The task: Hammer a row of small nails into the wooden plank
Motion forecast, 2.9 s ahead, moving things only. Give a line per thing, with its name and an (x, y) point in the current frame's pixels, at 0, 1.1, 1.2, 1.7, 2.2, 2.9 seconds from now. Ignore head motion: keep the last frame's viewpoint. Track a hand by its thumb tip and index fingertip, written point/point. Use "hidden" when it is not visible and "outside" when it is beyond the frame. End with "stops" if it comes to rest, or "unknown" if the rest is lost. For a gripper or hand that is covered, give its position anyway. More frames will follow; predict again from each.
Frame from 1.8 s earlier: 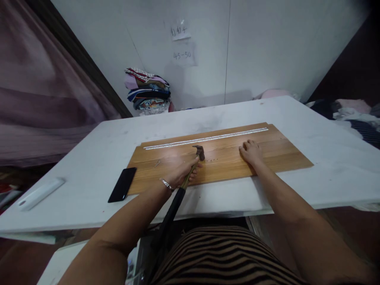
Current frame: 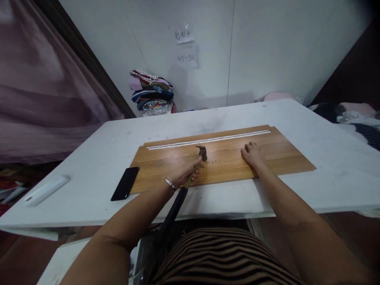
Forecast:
claw hammer with yellow and black handle: (184, 189) (185, 189) (185, 189) (185, 189) (196, 176) (230, 167)
left hand: (200, 157)/(203, 167) (200, 157)/(203, 167) (200, 156)/(203, 167) (200, 156)/(203, 167) (206, 143)/(208, 152) (218, 142)/(220, 148)
right hand: (243, 149)/(244, 151) (243, 148)/(244, 151) (243, 148)/(244, 151) (243, 149)/(244, 151) (223, 154)/(220, 153) (212, 158)/(210, 151)

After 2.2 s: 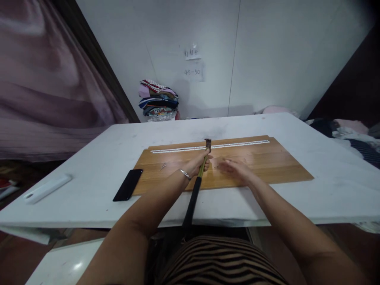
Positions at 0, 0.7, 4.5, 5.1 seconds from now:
claw hammer with yellow and black handle: (198, 180) (232, 173) (239, 188) (237, 186)
left hand: (209, 149)/(211, 158) (221, 149)/(222, 154) (161, 168)/(161, 169) (159, 168)/(158, 171)
right hand: (225, 160)/(223, 159) (216, 163)/(213, 156) (222, 178)/(217, 169) (221, 178)/(217, 170)

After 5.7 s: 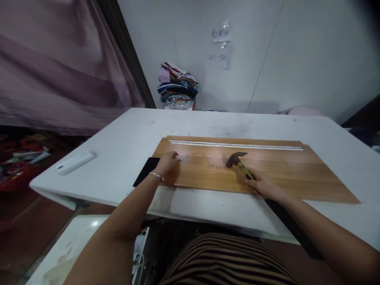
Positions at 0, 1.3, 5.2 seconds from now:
left hand: (176, 158)/(178, 156) (202, 170)/(203, 173) (205, 173)/(202, 179)

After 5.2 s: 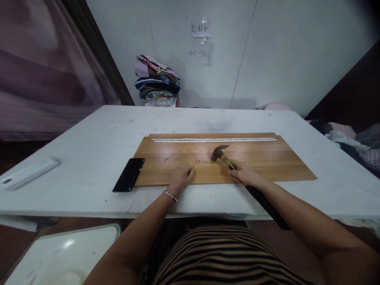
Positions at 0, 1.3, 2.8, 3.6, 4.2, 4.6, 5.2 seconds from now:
left hand: (192, 170)/(190, 176) (190, 160)/(191, 160) stops

